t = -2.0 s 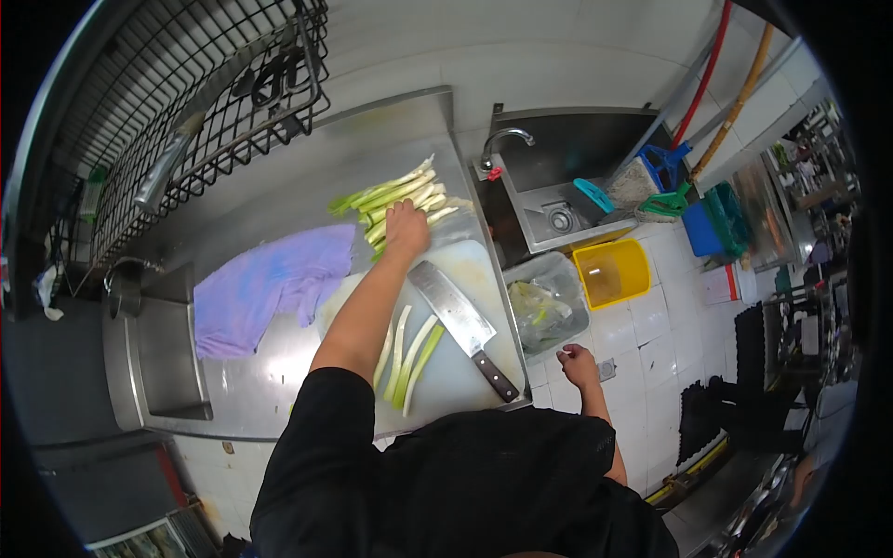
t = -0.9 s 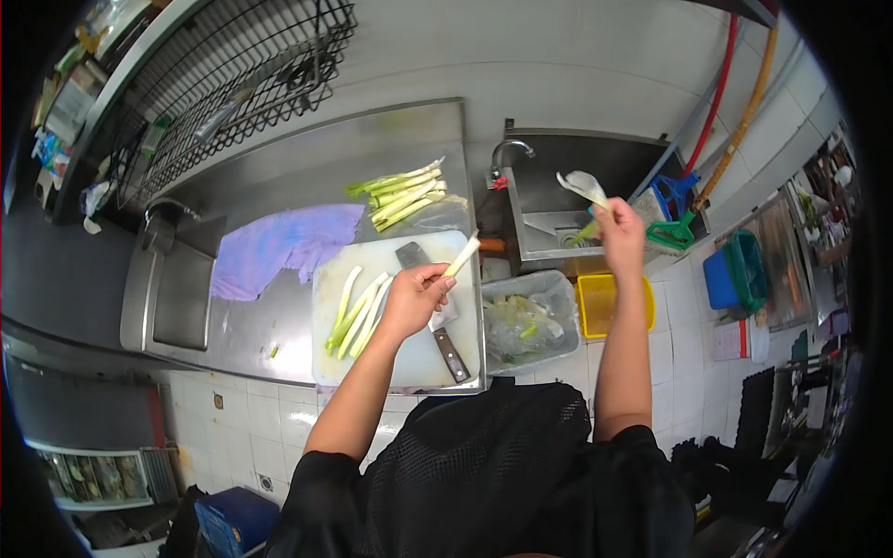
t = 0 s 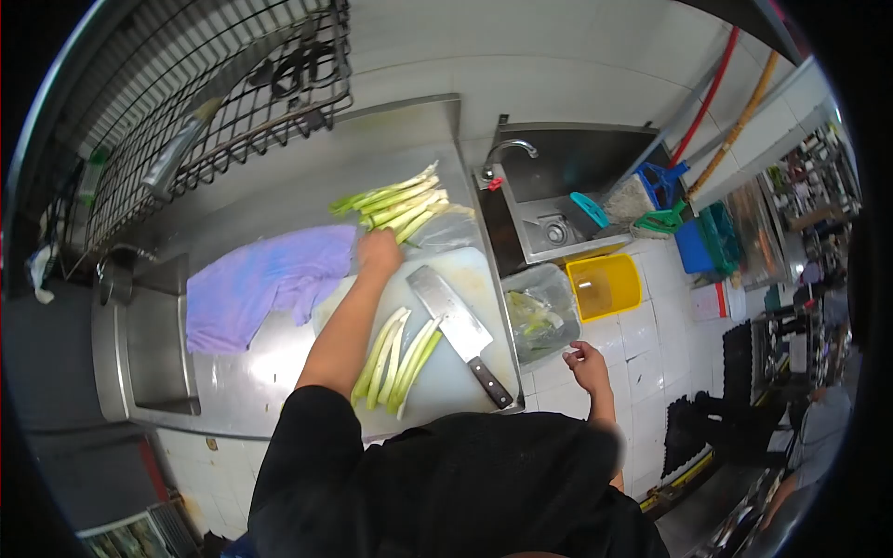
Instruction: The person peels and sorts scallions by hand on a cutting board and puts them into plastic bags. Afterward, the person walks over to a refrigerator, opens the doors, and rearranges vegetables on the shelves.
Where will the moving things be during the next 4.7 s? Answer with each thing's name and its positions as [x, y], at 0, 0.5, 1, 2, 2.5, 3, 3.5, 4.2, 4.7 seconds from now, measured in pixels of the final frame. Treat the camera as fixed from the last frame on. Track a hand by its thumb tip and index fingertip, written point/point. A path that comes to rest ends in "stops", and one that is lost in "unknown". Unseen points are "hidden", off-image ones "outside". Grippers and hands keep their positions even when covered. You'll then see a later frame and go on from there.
trimmed scallion: [413, 226] [493, 262] [603, 299] [413, 323] [369, 341] hidden hidden hidden hidden
pale split scallion: hidden hidden hidden [426, 237] [402, 224] [433, 250] [597, 276] [629, 282] [648, 316]
curled scallion peel: hidden hidden [513, 236] [461, 217] stops
left hand: [397, 244]/[388, 236] [473, 294]/[482, 296] [553, 269]/[549, 275] [423, 314]/[423, 321] [367, 342]/[362, 336] [430, 270]/[427, 257] [560, 273]/[559, 282] [607, 284]/[602, 292] [556, 204]/[555, 215]
right hand: [566, 352]/[574, 342] [504, 310]/[499, 286] [593, 328]/[592, 314] [486, 327]/[478, 328] [402, 236]/[389, 221] [436, 266]/[434, 247] [608, 259]/[601, 258] [610, 288]/[601, 282] [635, 329]/[625, 332]

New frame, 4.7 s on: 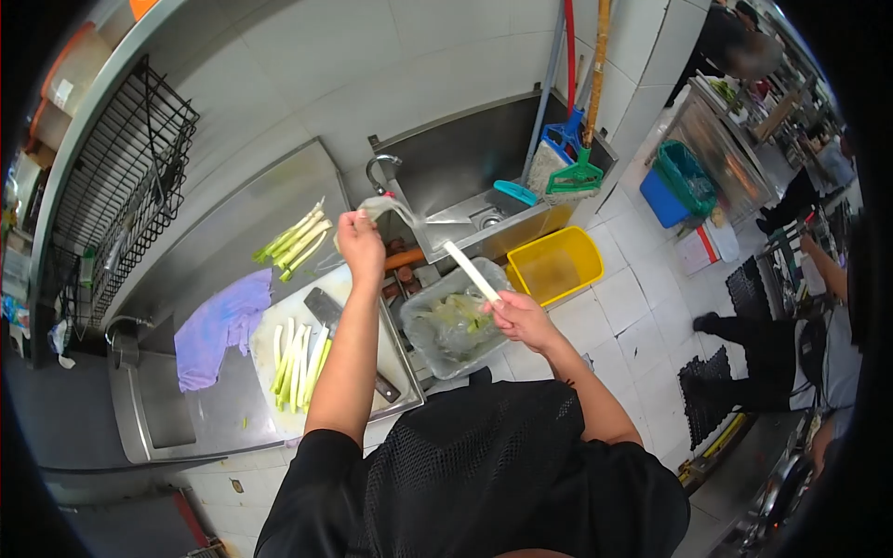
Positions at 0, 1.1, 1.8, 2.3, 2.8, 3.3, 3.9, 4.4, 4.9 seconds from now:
pale split scallion: [480, 282] [455, 288] [476, 284] [472, 284] [468, 275] [463, 304] [491, 315] [278, 324] [255, 355]
left hand: [361, 205]/[366, 214] [458, 284]/[454, 278] [462, 331]/[459, 315] [448, 304]/[450, 307] [451, 308]/[448, 305] [385, 240]/[383, 237] [441, 298]/[442, 284] [292, 308]/[299, 307] [272, 351]/[269, 344]
right hand: [495, 300]/[485, 306] [456, 313]/[449, 291] [470, 307]/[462, 280] [462, 315]/[455, 283] [457, 311]/[454, 280] [461, 323]/[455, 315] [508, 303]/[487, 324] [323, 342]/[319, 339] [294, 265]/[292, 261]

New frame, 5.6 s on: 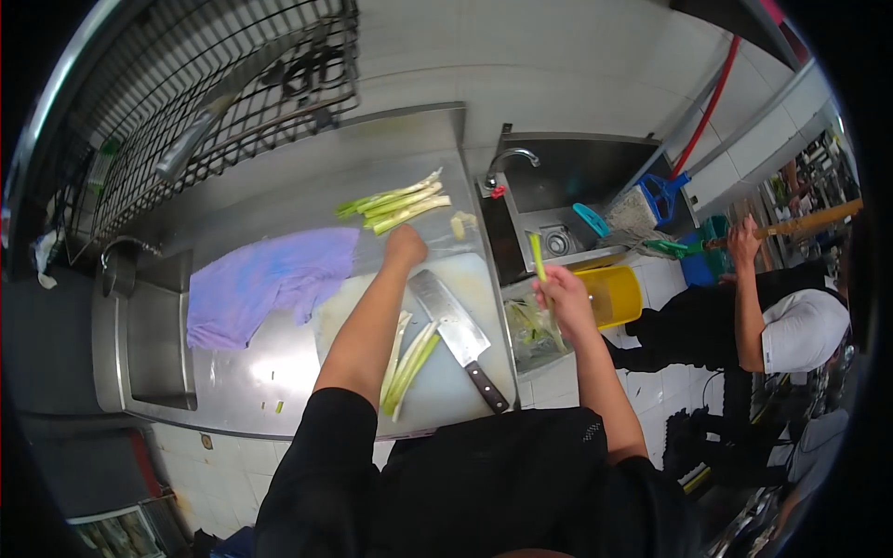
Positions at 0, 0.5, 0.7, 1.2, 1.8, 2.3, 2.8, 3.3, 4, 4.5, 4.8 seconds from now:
thin scallion: [544, 286] [614, 339] [614, 320] [437, 323] [341, 359] hidden hidden hidden hidden hidden hidden
thick scallion: [412, 213] [412, 213] [412, 213] [412, 213] [403, 228] [456, 304] [571, 280] [588, 276] [622, 248] [574, 313] [569, 332]
curled scallion peel: [462, 223] [498, 208] [553, 266] hidden hidden hidden hidden hidden hidden hidden hidden
wide scallion peel: hidden hidden hidden hidden hidden hidden hidden hidden [616, 286] [606, 260] [595, 264]
left hand: [427, 244]/[411, 240] [496, 216]/[490, 212] [544, 262]/[540, 251] [427, 336]/[435, 318] [339, 360]/[336, 360] [455, 307]/[451, 291] [559, 310]/[541, 302] [581, 317]/[568, 298] [577, 320]/[566, 311] [570, 348]/[570, 342] [560, 368]/[568, 368]
right hand: [540, 279]/[535, 268] [613, 335]/[610, 324] [616, 319]/[611, 307] [457, 316]/[455, 310] [399, 235]/[398, 220] [484, 308]/[479, 295] [577, 294]/[569, 286] [582, 302]/[572, 299] [629, 267]/[626, 269] [630, 248]/[632, 252] [620, 247]/[622, 249]

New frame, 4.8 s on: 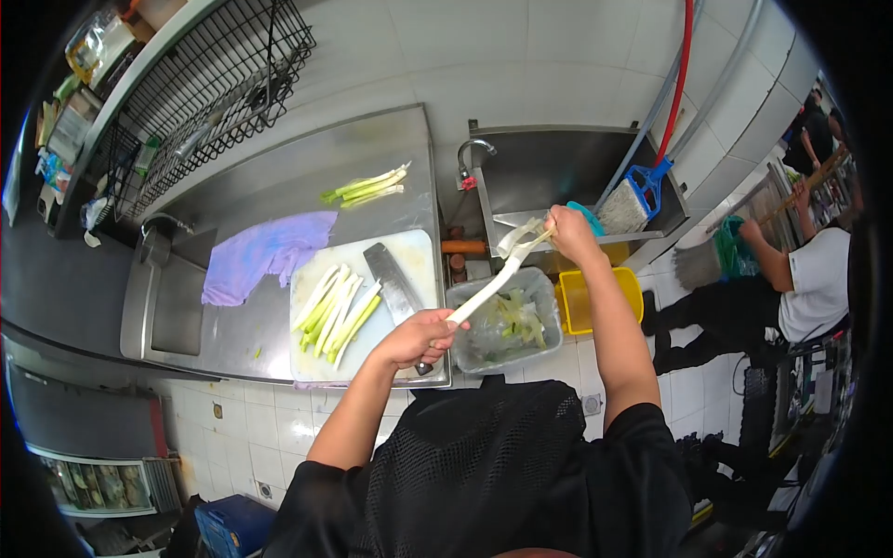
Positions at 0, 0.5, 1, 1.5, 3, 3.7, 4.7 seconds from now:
thick scallion: [483, 296] [410, 298] [396, 273] [340, 263] [308, 298] hidden hidden
long leafy scallion: [366, 183] [366, 183] [366, 183] [366, 183] [366, 183] [380, 188] [411, 263]
curved green scallion: hidden hidden hidden hidden hidden [388, 188] [399, 242]
wide scallion peel: [522, 234] [512, 276] hidden hidden hidden hidden hidden
left hand: [453, 322]/[465, 325] [387, 316]/[410, 329] [397, 307]/[405, 308] [342, 294]/[354, 296] [314, 324]/[312, 312] [376, 199]/[372, 186] [416, 261]/[416, 253]
right hand: [549, 216]/[554, 219] [522, 271]/[531, 265] [425, 247]/[429, 248] [380, 234]/[385, 233] [495, 270]/[497, 265] [495, 308]/[500, 306] [443, 243]/[440, 242]

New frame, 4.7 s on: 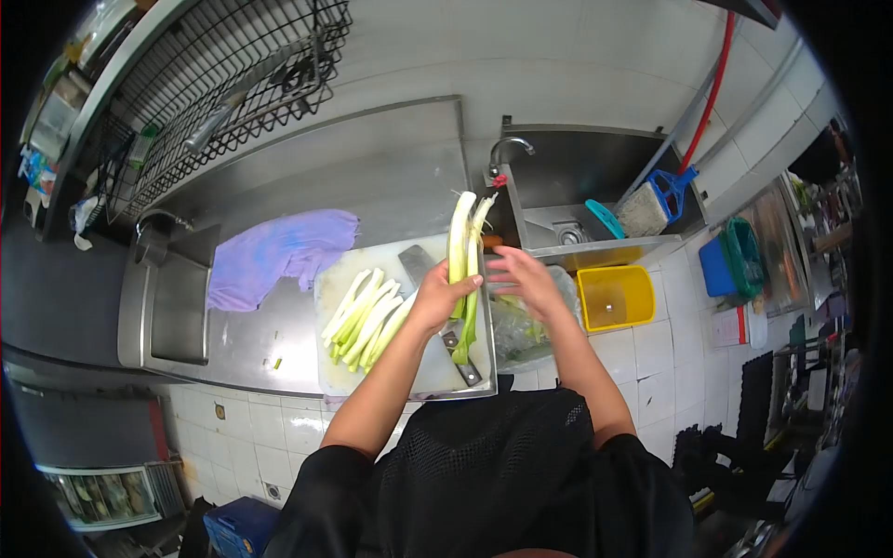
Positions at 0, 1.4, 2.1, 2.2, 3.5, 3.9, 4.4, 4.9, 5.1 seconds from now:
long leafy scallion: [473, 275] [491, 276] [393, 290] [378, 304] [363, 312] stops
curved green scallion: [456, 251] [404, 230] [404, 230] [404, 230] [509, 267] [618, 322] [593, 298] [627, 310] [618, 321]
green and white scallion peel: hidden hidden hidden hidden [471, 246] [589, 284] [564, 265] [492, 203] [543, 267]
left hand: [480, 273]/[477, 263] [486, 294]/[504, 299] [386, 307]/[375, 294] [374, 319]/[364, 306] [451, 230]/[453, 237] [489, 182]/[483, 188] [564, 286]/[558, 252] [491, 215]/[483, 215] [540, 276]/[520, 270]
right hand: [506, 253]/[496, 250] [597, 242]/[588, 245] [508, 278]/[507, 277] [508, 283]/[506, 281] [514, 293]/[511, 274] [611, 336]/[608, 322] [595, 317]/[594, 310] [628, 323]/[623, 316] [627, 317]/[605, 316]

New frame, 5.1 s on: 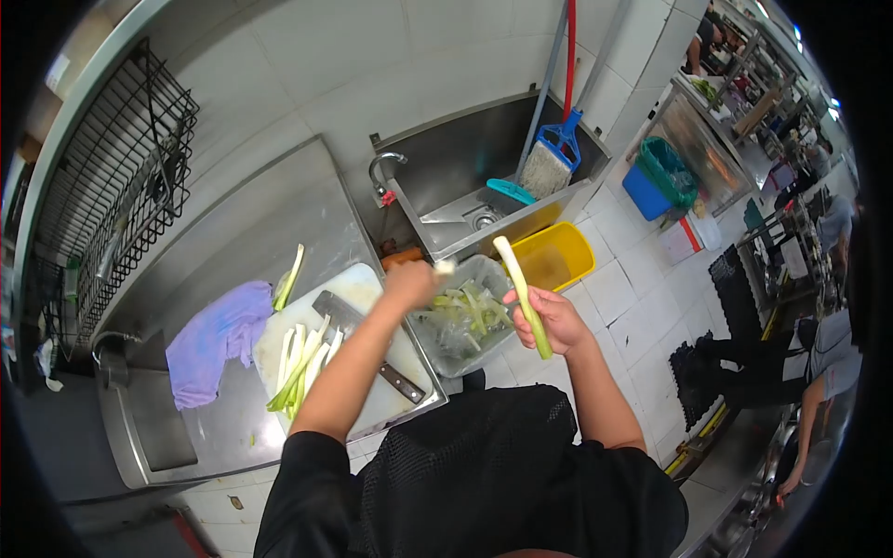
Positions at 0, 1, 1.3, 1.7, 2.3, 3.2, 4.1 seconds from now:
curved green scallion: [523, 296] [293, 364] hidden hidden hidden hidden hidden
short slender scallion: [292, 278] [286, 283] [288, 287] [284, 284] [357, 312] [303, 375] hidden
left hand: [441, 278]/[422, 279] [294, 371]/[289, 357] [289, 365]/[283, 353] [290, 299]/[282, 291] [356, 323]/[348, 322] [304, 386]/[295, 381] [304, 383]/[306, 364]
right hand: [530, 288]/[507, 296] [291, 279]/[279, 266] [290, 274]/[291, 270] [289, 263]/[293, 263] [425, 236]/[427, 238] [465, 277]/[466, 267] [295, 373]/[308, 361]

